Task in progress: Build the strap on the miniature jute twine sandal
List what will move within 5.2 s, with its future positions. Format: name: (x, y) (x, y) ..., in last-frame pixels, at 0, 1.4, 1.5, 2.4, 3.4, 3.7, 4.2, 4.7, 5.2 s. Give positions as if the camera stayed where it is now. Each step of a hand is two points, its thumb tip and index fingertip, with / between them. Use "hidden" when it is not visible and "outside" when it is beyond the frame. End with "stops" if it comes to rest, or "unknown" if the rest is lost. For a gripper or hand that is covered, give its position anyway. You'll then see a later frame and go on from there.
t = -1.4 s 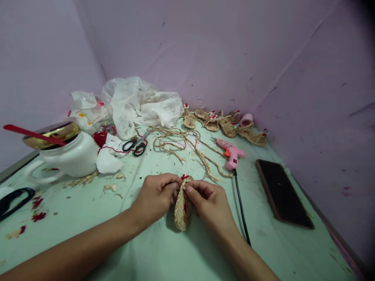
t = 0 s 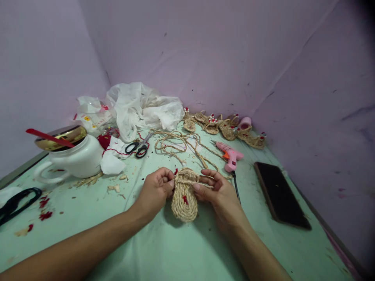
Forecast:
miniature jute twine sandal: (185, 196) (187, 196) (187, 197) (199, 201) (193, 199) (194, 199) stops
left hand: (180, 182)/(174, 181) (180, 180)/(177, 170) (182, 182)/(184, 177) (198, 190)/(207, 188) (190, 190)/(188, 199) (193, 187)/(191, 195) (192, 186)/(190, 194) (193, 187)/(194, 195) (194, 188)/(195, 194)
right hand: (193, 185)/(201, 174) (187, 190)/(194, 175) (187, 191)/(193, 176) (195, 192)/(196, 166) (196, 192)/(195, 193) (199, 190)/(199, 193) (199, 189)/(199, 192) stops

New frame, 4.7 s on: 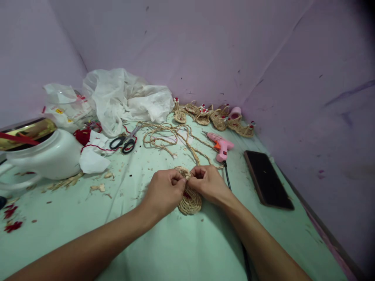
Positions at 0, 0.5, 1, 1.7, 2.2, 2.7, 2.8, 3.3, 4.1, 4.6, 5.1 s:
left hand: (184, 180)/(185, 188) (186, 181)/(187, 187) (186, 178)/(185, 184) (181, 181)/(182, 185) (185, 180)/(187, 182) (187, 181)/(187, 182) (186, 180)/(187, 178) (180, 177)/(180, 165) (184, 181)/(183, 178) stops
right hand: (190, 180)/(192, 184) (190, 183)/(191, 182) (190, 181)/(190, 180) (193, 181)/(192, 181) (193, 181)/(193, 180) (190, 180)/(192, 180) (190, 180)/(192, 178) (188, 177)/(190, 171) (188, 181)/(186, 178) (187, 183)/(189, 185) (188, 182)/(187, 183)

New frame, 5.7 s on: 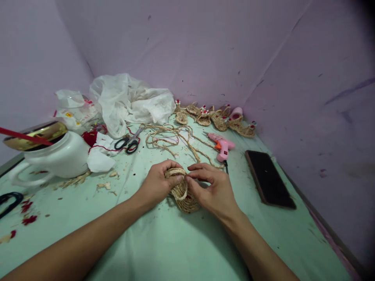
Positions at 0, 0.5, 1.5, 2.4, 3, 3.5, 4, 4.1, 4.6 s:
miniature jute twine sandal: (183, 191) (183, 194) (182, 192) (185, 170) (180, 179) (180, 185) (182, 179) stops
left hand: (185, 178)/(182, 174) (185, 181)/(184, 171) (185, 180)/(181, 170) (178, 169)/(175, 156) (176, 174)/(179, 162) (174, 180)/(181, 168) (178, 174)/(176, 161) (179, 174)/(177, 161) (184, 174)/(178, 160)
right hand: (189, 179)/(184, 178) (191, 182)/(185, 182) (224, 168)/(228, 177) (194, 165)/(195, 165) (193, 172)/(191, 166) (194, 172)/(194, 171) (191, 170)/(195, 166) (191, 170)/(194, 167) (195, 170)/(198, 164)

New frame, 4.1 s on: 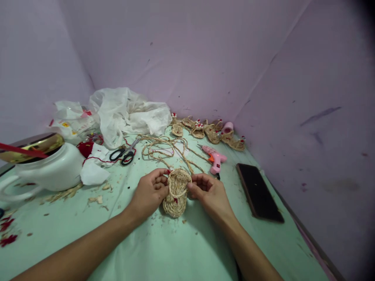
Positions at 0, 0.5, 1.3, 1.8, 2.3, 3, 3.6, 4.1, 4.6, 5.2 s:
miniature jute twine sandal: (176, 194) (179, 193) (178, 193) (180, 196) (180, 195) (181, 190) (182, 202) (179, 204) (179, 205) (183, 193)
left hand: (174, 188)/(172, 174) (179, 188)/(173, 173) (179, 188)/(173, 173) (180, 192)/(174, 173) (180, 191)/(172, 173) (178, 188)/(168, 172) (180, 193)/(185, 189) (176, 189)/(175, 195) (175, 185)/(174, 191) (165, 173)/(168, 170)
right hand: (185, 183)/(189, 180) (189, 184)/(192, 178) (192, 184)/(190, 178) (192, 186)/(193, 179) (200, 187)/(194, 183) (190, 182)/(195, 180) (182, 194)/(179, 179) (181, 193)/(175, 183) (180, 189)/(175, 183) (189, 178)/(186, 172)

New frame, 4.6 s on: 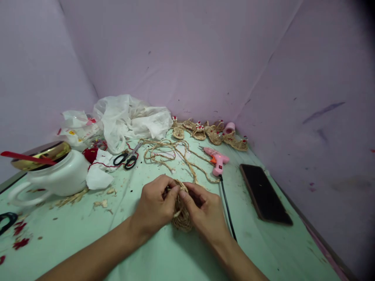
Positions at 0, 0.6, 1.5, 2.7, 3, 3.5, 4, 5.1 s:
miniature jute twine sandal: (181, 208) (185, 195) (178, 200) (184, 198) (183, 200) (180, 200) stops
left hand: (176, 187)/(176, 193) (166, 175)/(169, 173) (171, 184)/(170, 180) (172, 185)/(176, 182) (170, 186)/(175, 184) (165, 184)/(170, 187) (173, 185)/(176, 182) (174, 188)/(176, 183)
right hand: (182, 192)/(177, 186) (190, 181)/(188, 174) (187, 185)/(187, 184) (190, 182)/(189, 178) (189, 184)/(187, 179) (187, 184)/(186, 180) (190, 184)/(187, 178) (190, 184)/(190, 178)

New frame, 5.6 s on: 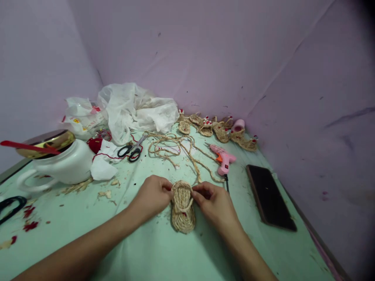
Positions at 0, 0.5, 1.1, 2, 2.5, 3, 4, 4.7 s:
left hand: (176, 193)/(177, 195) (173, 188)/(181, 187) (174, 189)/(178, 196) (174, 190)/(177, 197) (170, 191)/(176, 190) (178, 195)/(177, 202) (179, 198)/(178, 198) (173, 198)/(180, 200)
right hand: (192, 191)/(192, 191) (197, 194)/(191, 189) (196, 194)/(192, 194) (195, 196)/(194, 186) (191, 199)/(193, 184) (190, 202)/(189, 185) (183, 197)/(182, 185) (186, 201)/(187, 181)

